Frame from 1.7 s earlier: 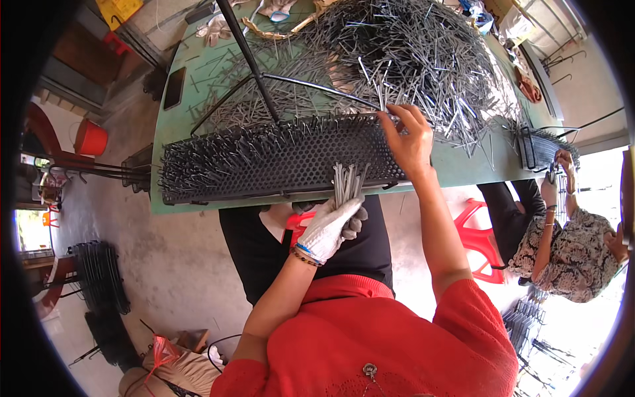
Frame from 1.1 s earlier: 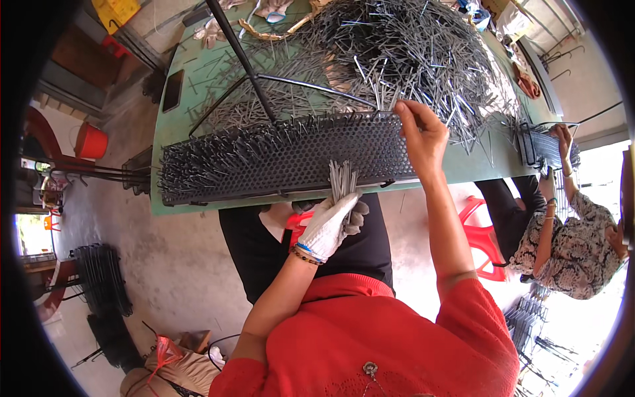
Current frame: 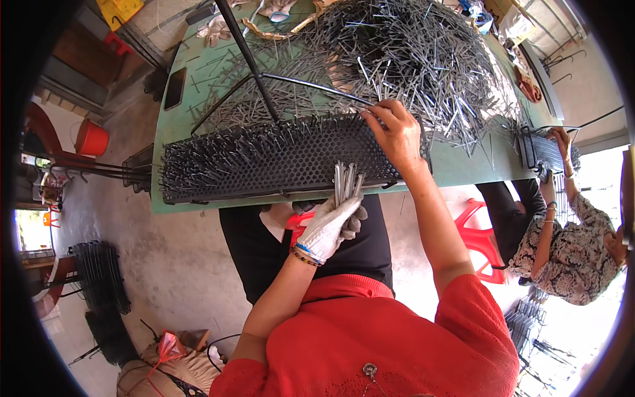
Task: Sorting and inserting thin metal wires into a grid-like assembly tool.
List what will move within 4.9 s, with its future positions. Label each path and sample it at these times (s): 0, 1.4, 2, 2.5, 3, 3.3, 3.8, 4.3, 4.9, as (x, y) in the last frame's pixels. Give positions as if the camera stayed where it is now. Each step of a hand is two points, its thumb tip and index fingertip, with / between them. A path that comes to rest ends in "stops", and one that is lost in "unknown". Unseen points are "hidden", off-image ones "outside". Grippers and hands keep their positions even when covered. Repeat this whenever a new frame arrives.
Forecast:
left hand: (354, 201)/(359, 201) (353, 199)/(359, 201) (355, 202)/(358, 200) (355, 205)/(361, 203) (356, 205)/(361, 205) (357, 205)/(362, 204) (357, 201)/(360, 203) (356, 195)/(359, 192) (365, 204)/(372, 206)
right hand: (370, 112)/(373, 105) (400, 103)/(401, 99) (397, 105)/(401, 103) (393, 106)/(395, 103) (382, 112)/(383, 105) (385, 113)/(387, 108) (386, 125)/(387, 121) (368, 165)/(363, 169) (361, 180)/(361, 179)

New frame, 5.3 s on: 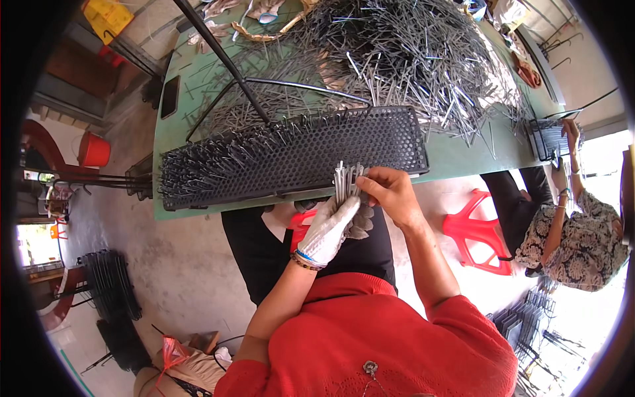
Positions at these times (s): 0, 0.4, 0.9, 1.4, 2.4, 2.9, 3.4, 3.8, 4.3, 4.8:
bundle of thin metal wires: (346, 186) (330, 188) (343, 184) (345, 180) (353, 176) (356, 185) (356, 181) (352, 178) stops
left hand: (354, 199)/(364, 203) (338, 193)/(349, 194) (343, 194)/(352, 195) (356, 195)/(362, 197) (361, 187)/(368, 186) (364, 197)/(372, 198) (367, 197)/(373, 199) (363, 196)/(372, 197) (357, 195)/(364, 197) (353, 192)/(361, 194)
right hand: (359, 180)/(358, 183) (377, 173)/(374, 175) (360, 225)/(349, 218) (376, 165)/(377, 159) (415, 103)/(414, 104) (386, 104)/(386, 100) (383, 103)/(386, 100) (381, 103)/(385, 99) (380, 103)/(382, 96) (380, 114)/(385, 110)

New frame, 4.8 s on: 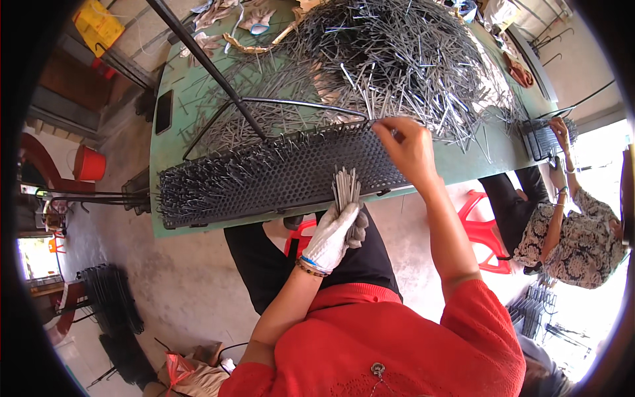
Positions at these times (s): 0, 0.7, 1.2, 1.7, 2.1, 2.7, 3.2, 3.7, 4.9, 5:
thin metal wire: hidden (373, 182) (385, 114) (382, 117) (382, 118) hidden hidden hidden hidden hidden
thin metal wire: hidden hidden hidden hidden hidden hidden hidden (363, 187) (390, 116) (391, 115)
right hand: (377, 128)/(381, 123) (386, 153)/(382, 154) (400, 100)/(396, 98) (393, 106)/(390, 102) (392, 106)/(390, 102) (385, 117)/(383, 111) (374, 143)/(376, 139) (367, 172)/(367, 174) (400, 104)/(402, 99) (399, 104)/(401, 98)

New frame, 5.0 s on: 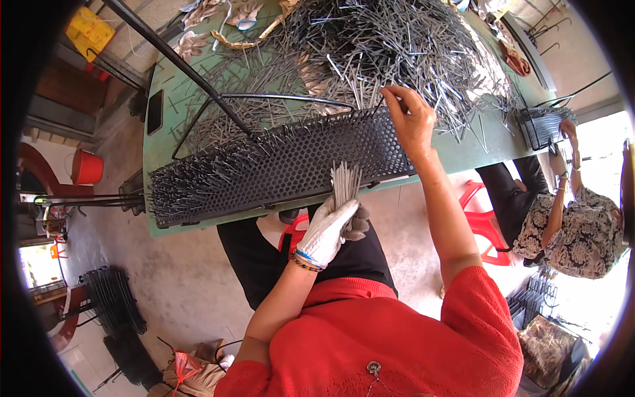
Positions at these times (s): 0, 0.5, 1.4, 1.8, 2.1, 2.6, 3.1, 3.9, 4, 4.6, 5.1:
thin metal wire: hidden (363, 185) (387, 111) (383, 106) (382, 108) hidden hidden hidden hidden hidden hidden
thin metal wire: hidden hidden hidden hidden hidden hidden (372, 172) (386, 112) (386, 112) hidden hidden
right hand: (386, 93)/(388, 87) (375, 108)/(380, 104) (397, 94)/(398, 85) (391, 88)/(393, 82) (387, 92)/(389, 86) (382, 106)/(381, 94) (387, 140)/(384, 141) (398, 101)/(401, 96) (397, 101)/(399, 96) (386, 112)/(391, 108) (404, 119)/(402, 115)

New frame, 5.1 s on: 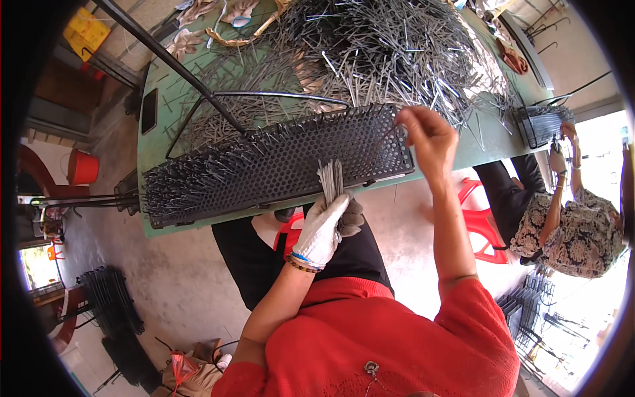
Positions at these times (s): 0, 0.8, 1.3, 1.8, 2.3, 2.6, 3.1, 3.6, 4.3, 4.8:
bundle of thin metal wires: (331, 183) (333, 184) (333, 185) (336, 184) (340, 181) (336, 182) (338, 184) (334, 184) (326, 187) (301, 199)
thin metal wire: (387, 134) (388, 108) (390, 108) hidden hidden hidden hidden hidden hidden hidden
thin metal wire: hidden hidden hidden hidden (359, 180) (403, 121) (399, 101) (393, 106) hidden hidden
left hand: (342, 197)/(350, 194) (346, 197)/(350, 199) (345, 199)/(350, 198) (347, 200)/(351, 200) (352, 199)/(357, 196) (347, 198)/(353, 195) (347, 198)/(352, 196) (342, 200)/(349, 197) (332, 203)/(338, 201) (310, 213)/(318, 209)
right hand: (401, 117)/(399, 113) (400, 93)/(404, 87) (400, 94)/(405, 90) (391, 101)/(391, 93) (359, 165)/(360, 167) (414, 111)/(410, 111) (412, 85)/(416, 82) (400, 93)/(404, 93) (380, 133)/(386, 127) (318, 182)/(319, 182)

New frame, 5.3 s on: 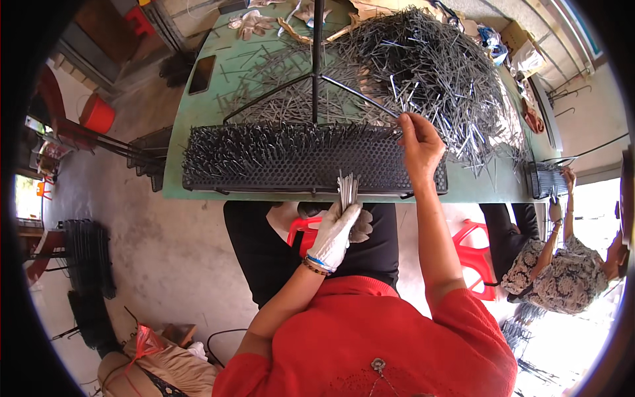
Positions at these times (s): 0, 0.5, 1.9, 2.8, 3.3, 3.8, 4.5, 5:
right hand: (404, 118)/(404, 116) (400, 124)/(402, 122) (385, 128)/(385, 121) (362, 177)/(362, 175) (380, 161)/(380, 164) (373, 167)/(371, 167) (364, 121)/(367, 110) (360, 126)/(361, 116)

